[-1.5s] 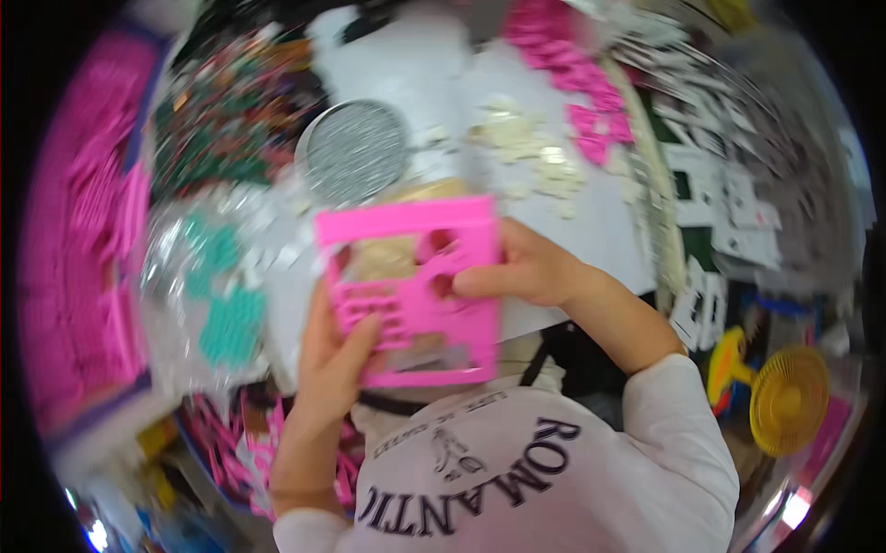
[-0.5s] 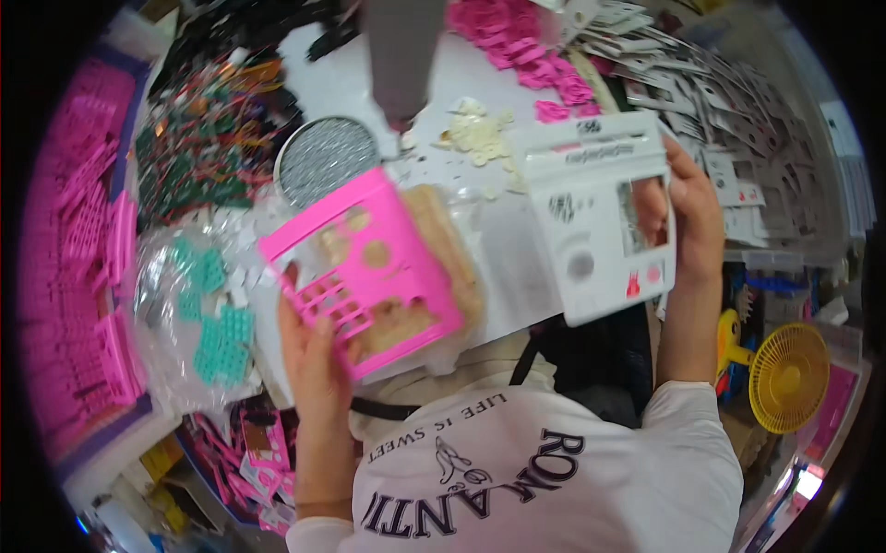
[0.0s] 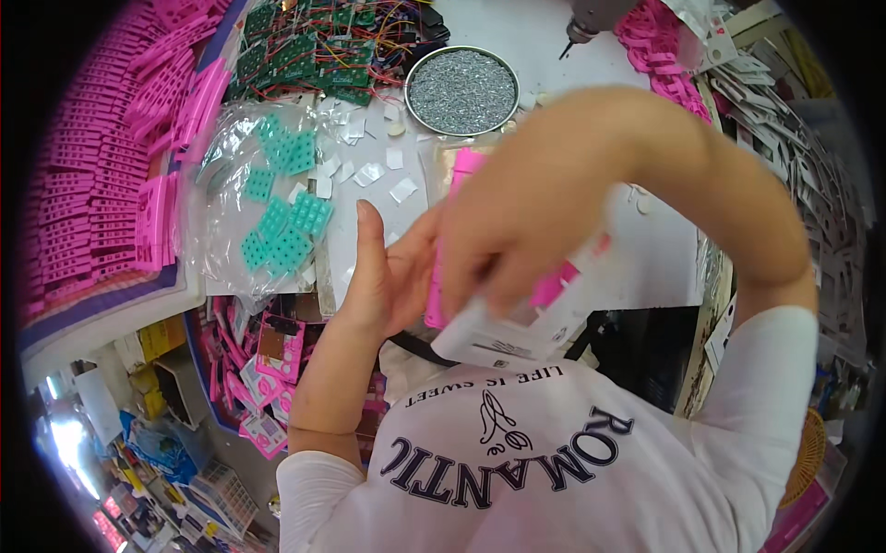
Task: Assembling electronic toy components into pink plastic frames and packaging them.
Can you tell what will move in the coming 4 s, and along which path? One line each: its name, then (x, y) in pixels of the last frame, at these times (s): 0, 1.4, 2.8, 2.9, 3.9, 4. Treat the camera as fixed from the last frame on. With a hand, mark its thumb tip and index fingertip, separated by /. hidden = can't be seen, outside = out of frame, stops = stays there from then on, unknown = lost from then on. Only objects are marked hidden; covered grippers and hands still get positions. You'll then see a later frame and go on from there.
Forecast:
pink plastic toy frame: (464, 228) (476, 206) (422, 194) (420, 194) (476, 195) (479, 199)
white printed faceplate: (526, 315) (455, 230) (413, 223) (413, 227) (458, 222) (464, 225)
left hand: (343, 203)/(455, 193) (458, 262)/(368, 175) (311, 189)/(344, 178) (311, 186)/(345, 178) (357, 169)/(401, 182) (358, 170)/(403, 183)
right hand: (500, 315)/(450, 310) (521, 207)/(481, 176) (503, 282)/(483, 234) (507, 284)/(487, 238) (533, 300)/(528, 262) (535, 298)/(529, 261)

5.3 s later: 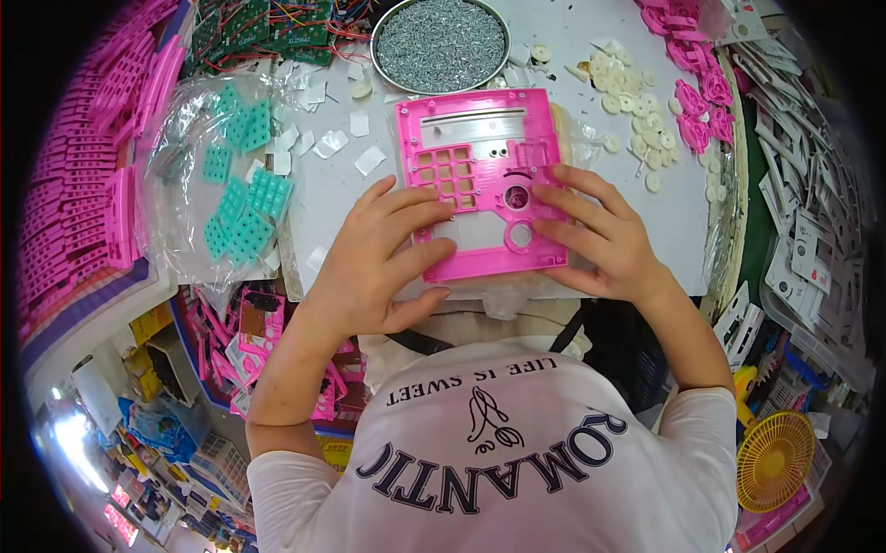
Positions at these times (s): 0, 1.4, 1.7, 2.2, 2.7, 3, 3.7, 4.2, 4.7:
pink plastic toy frame: (483, 184) (485, 182) (484, 185) (478, 188) (483, 189) (483, 189) (483, 189) (488, 178) (452, 185)
small white plastic disc: hidden (529, 231) (515, 205) stops
gray electric screwdriver: outside outside outside (704, 0) (697, 3) (710, 91) (685, 212) (681, 253) (744, 106)
left hand: (428, 287)/(450, 248) (509, 264)/(518, 246) (444, 244)/(453, 219) (426, 38)/(409, 37) (435, 38)/(426, 43) (483, 134)/(496, 127) (523, 231)/(516, 211) (513, 225)/(507, 206) (283, 196)/(277, 180)
right hand: (553, 269)/(545, 225) (543, 237)/(546, 223) (534, 197)/(537, 186) (537, 197)/(544, 184) unknown

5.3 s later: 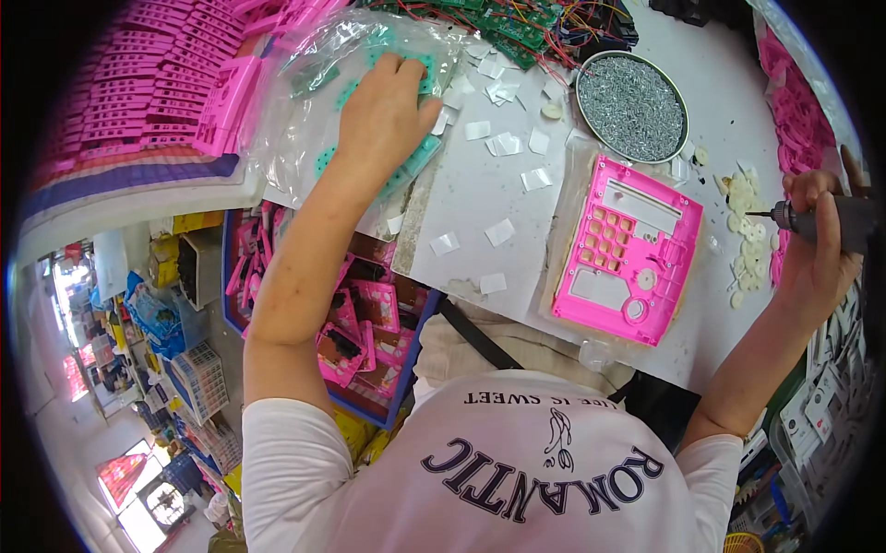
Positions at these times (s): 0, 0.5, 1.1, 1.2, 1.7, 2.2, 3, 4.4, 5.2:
gray electric screwdriver: (833, 223) (829, 127) stops
teal rubber keypad: hidden (443, 104) (597, 282) (599, 288) (605, 238) stops
brown circuit board with wires: hidden hidden hidden hidden hidden hidden hidden (593, 217) (605, 241)
left hand: (432, 100)/(417, 79) (424, 108)/(421, 104) (560, 274)/(577, 293) (562, 296)/(578, 313) (518, 274)/(535, 266) (509, 258)/(523, 251) outside (542, 255)/(513, 158) (464, 211)/(478, 221)
right hand: (816, 198)/(827, 157) (846, 263)/(867, 251) (586, 341)/(580, 309) (603, 338)/(603, 317) (624, 228)/(625, 210) (603, 290)/(618, 209) (568, 330)/(600, 234) (644, 217)/(616, 190) (643, 241)/(646, 234)

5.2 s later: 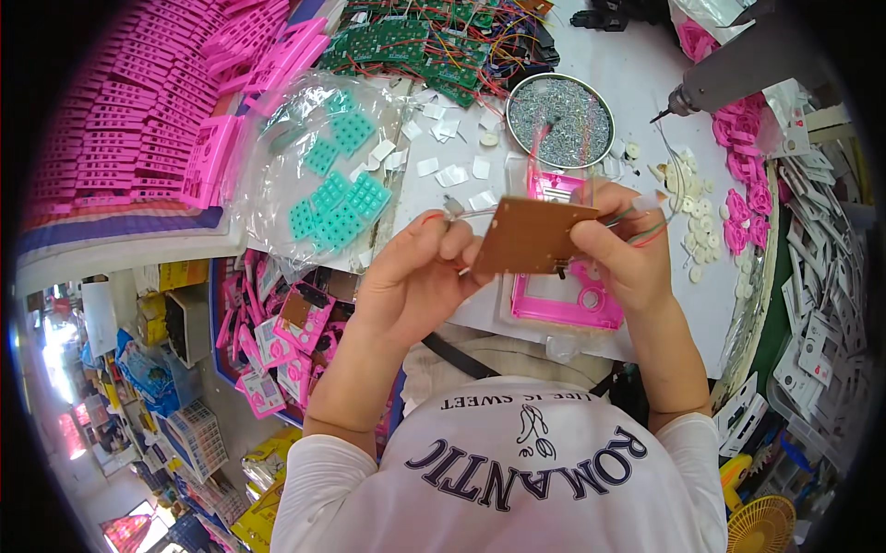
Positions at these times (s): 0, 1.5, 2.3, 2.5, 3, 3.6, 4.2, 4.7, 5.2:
brown circuit board with wires: (534, 236) (452, 262) (437, 235) (431, 239) (423, 249) (546, 368) (562, 260) (558, 241) (555, 240)
left hand: (414, 230)/(427, 237) (459, 276)/(477, 254) (428, 246)/(450, 226) (417, 257)/(443, 229) (417, 271)/(443, 234) (524, 388)/(526, 379) (528, 354)/(519, 264) (530, 386)/(548, 289) (528, 334)/(534, 262)
right hand: (571, 231)/(573, 225) (549, 236)/(535, 230) (559, 238)/(541, 232) (553, 262)/(530, 268) (535, 247)/(506, 246) (602, 430)/(598, 332) (576, 259)/(566, 233) (562, 234)/(565, 212) (564, 234)/(564, 198)

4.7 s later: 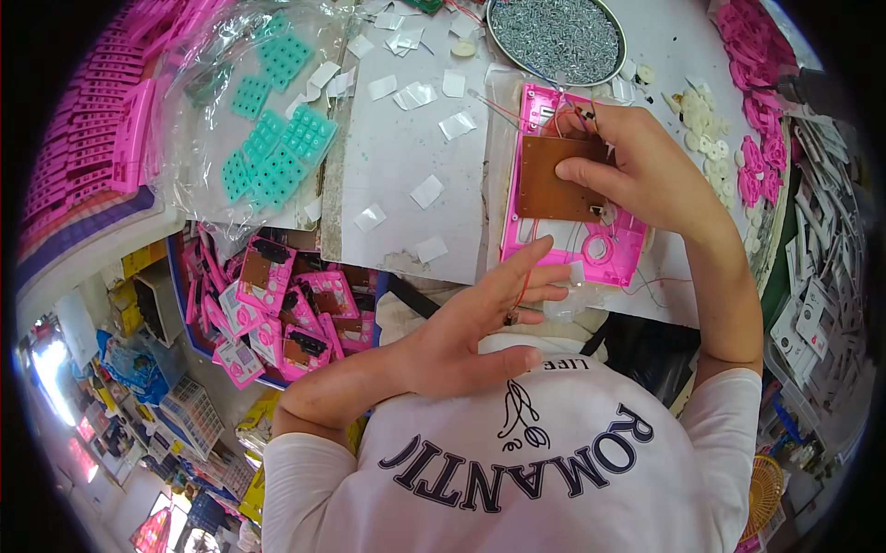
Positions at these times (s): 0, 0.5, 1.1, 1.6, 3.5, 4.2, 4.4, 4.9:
gray electric screwdriver: hidden hidden hidden hidden (786, 205) (798, 269) (792, 267) (785, 255)
left hand: (529, 360)/(548, 237) (524, 295)/(532, 206) (529, 279)/(544, 216) (544, 21)/(527, 22) (558, 176)/(562, 162) (555, 218)/(553, 208) (552, 217)/(548, 207) (528, 216)/(539, 184)
right hand: (565, 168)/(567, 140) (566, 168)/(566, 123) (549, 253)/(561, 182) (834, 224)/(835, 150) (701, 175)/(685, 139) (783, 349)/(759, 229) (773, 348)/(743, 227) (779, 319)/(754, 208)

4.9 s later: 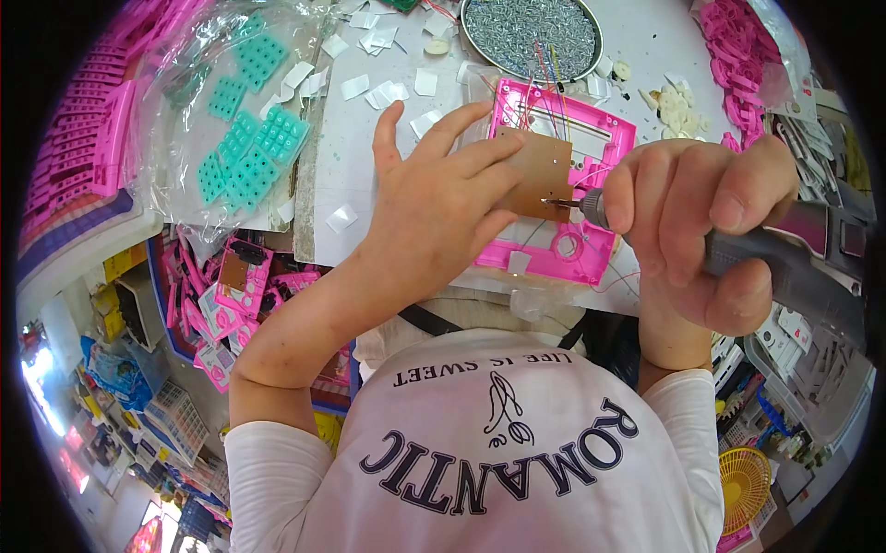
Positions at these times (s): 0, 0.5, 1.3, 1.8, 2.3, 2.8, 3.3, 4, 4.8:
pink plastic toy frame: (555, 182) (547, 182) (535, 188) (535, 188) (535, 188) (535, 188) (535, 188) (538, 188) (554, 185)
gray electric screwdriver: (761, 249) (729, 226) (773, 231) (794, 232) (778, 232) (786, 283) (787, 281) (716, 112) hidden
brown circuit board with wires: (536, 174) (526, 168) (524, 172) (524, 172) (524, 172) (524, 172) (524, 172) (527, 180) (528, 158)
left hand: (499, 214)/(509, 181) (491, 210)/(501, 182) (520, 94)/(513, 85) (530, 11)/(522, 5) (518, 83)/(505, 78) (500, 233)/(516, 224) (507, 233)/(514, 206) (496, 242)/(499, 210) (498, 217)/(499, 203)
right hand: (754, 315)/(725, 200) (630, 248)/(611, 171) (721, 318)/(694, 199) (784, 310)/(764, 199) (758, 291)/(734, 186) (772, 413)/(766, 289) (765, 371)/(746, 254) (524, 126)/(544, 108) (527, 212)/(512, 180)

